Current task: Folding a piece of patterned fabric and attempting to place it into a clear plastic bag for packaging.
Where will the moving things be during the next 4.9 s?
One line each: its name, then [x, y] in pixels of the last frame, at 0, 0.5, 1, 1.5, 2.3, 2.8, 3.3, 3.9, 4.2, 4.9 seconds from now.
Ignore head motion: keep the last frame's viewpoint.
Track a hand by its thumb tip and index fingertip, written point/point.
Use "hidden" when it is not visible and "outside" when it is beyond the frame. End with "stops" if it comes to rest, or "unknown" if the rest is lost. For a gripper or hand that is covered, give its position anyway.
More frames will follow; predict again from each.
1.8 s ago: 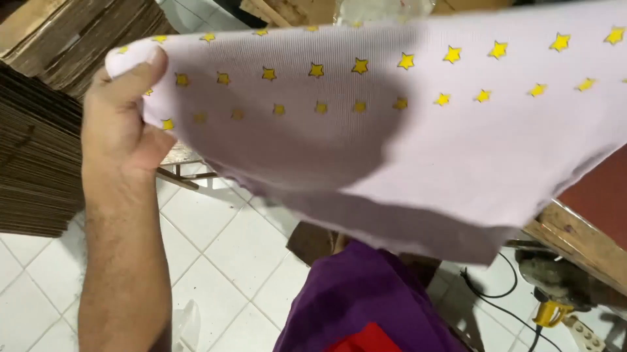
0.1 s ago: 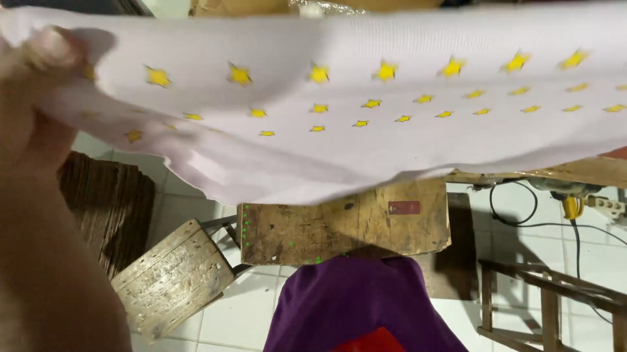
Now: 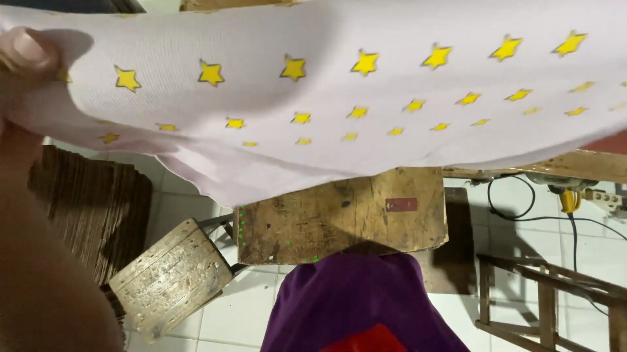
pink fabric with yellow stars: [328, 93] [328, 105] [328, 113] [322, 160] [324, 165] [323, 142] [319, 135] [321, 152] [320, 165] [322, 160]

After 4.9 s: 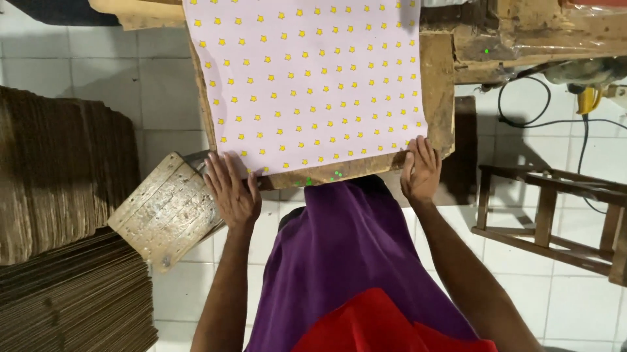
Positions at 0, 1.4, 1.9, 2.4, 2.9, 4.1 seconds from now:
pink fabric with yellow stars: [312, 59] [323, 35] outside [302, 4] [318, 1] [330, 78]
left hand: [258, 173]/[229, 153] [220, 149]/[219, 145] outside outside [187, 37]/[186, 33] [220, 62]/[198, 68]
right hand: [406, 155]/[409, 140] [489, 78]/[482, 78] unknown

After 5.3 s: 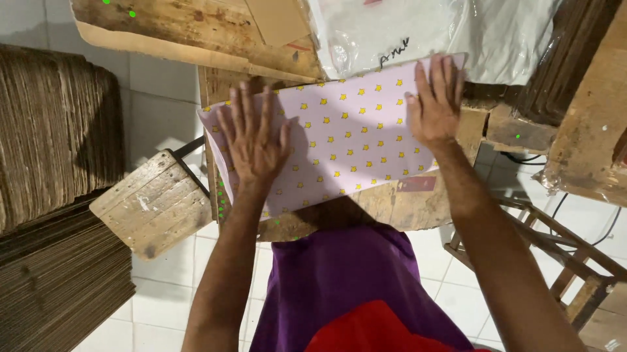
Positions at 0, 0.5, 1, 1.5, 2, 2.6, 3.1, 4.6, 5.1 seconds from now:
pink fabric with yellow stars: [338, 135] [338, 132] [335, 135] [339, 137] [347, 136] [347, 138] [346, 137] [440, 176] [330, 165]
left hand: [294, 120]/[271, 86] [300, 121]/[290, 86] [291, 166]/[275, 135] [281, 177]/[262, 145] [337, 98]/[332, 76] [338, 90]/[325, 84] [342, 92]/[329, 85] [288, 157]/[240, 76] [278, 208]/[267, 197]
right hand: [406, 93]/[414, 64] [389, 93]/[388, 64] [385, 158]/[393, 126] [395, 170]/[413, 139] [385, 186]/[383, 187] [364, 188]/[365, 185] [364, 184]/[362, 184] [597, 222]/outside [366, 212]/[382, 198]

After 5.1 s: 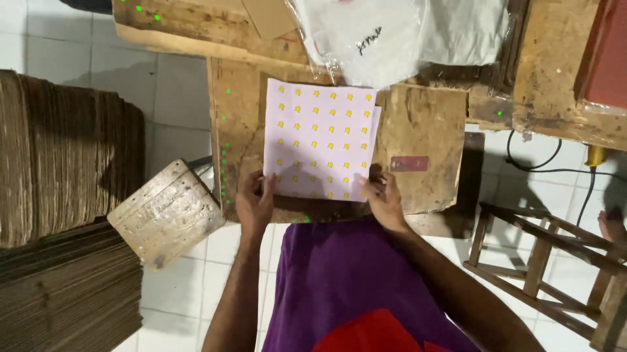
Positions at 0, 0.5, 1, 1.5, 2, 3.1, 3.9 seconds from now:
pink fabric with yellow stars: [320, 140] [321, 145] [323, 156] [324, 154] [327, 152] [316, 147] [314, 162]
left hand: [272, 177]/[264, 171] [268, 166]/[268, 168] [274, 164]/[273, 170] [275, 146]/[271, 151] [278, 116]/[272, 121] [320, 186]/[296, 159] [293, 223]/[265, 211]
right hand: [358, 185]/[375, 176] [356, 175]/[360, 171] [355, 184]/[362, 178] [352, 159]/[363, 153] [365, 141]/[372, 141] [304, 162]/[300, 134] [277, 134]/[269, 99]

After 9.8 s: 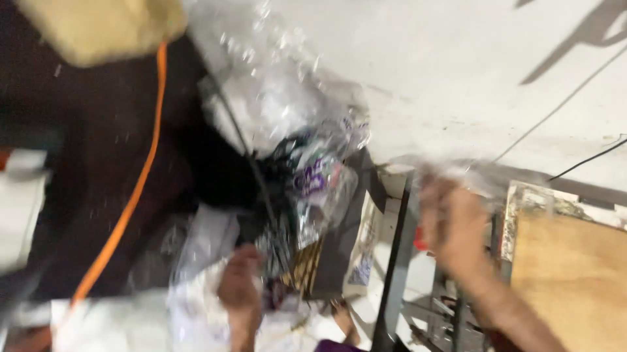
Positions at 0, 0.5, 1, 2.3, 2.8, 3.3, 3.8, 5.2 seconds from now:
empty clear plastic bag: [480, 191] outside outside hidden hidden hidden hidden hidden
left hand: [253, 252]/[255, 242] outside outside unknown
right hand: [435, 195]/[427, 184] outside outside unknown

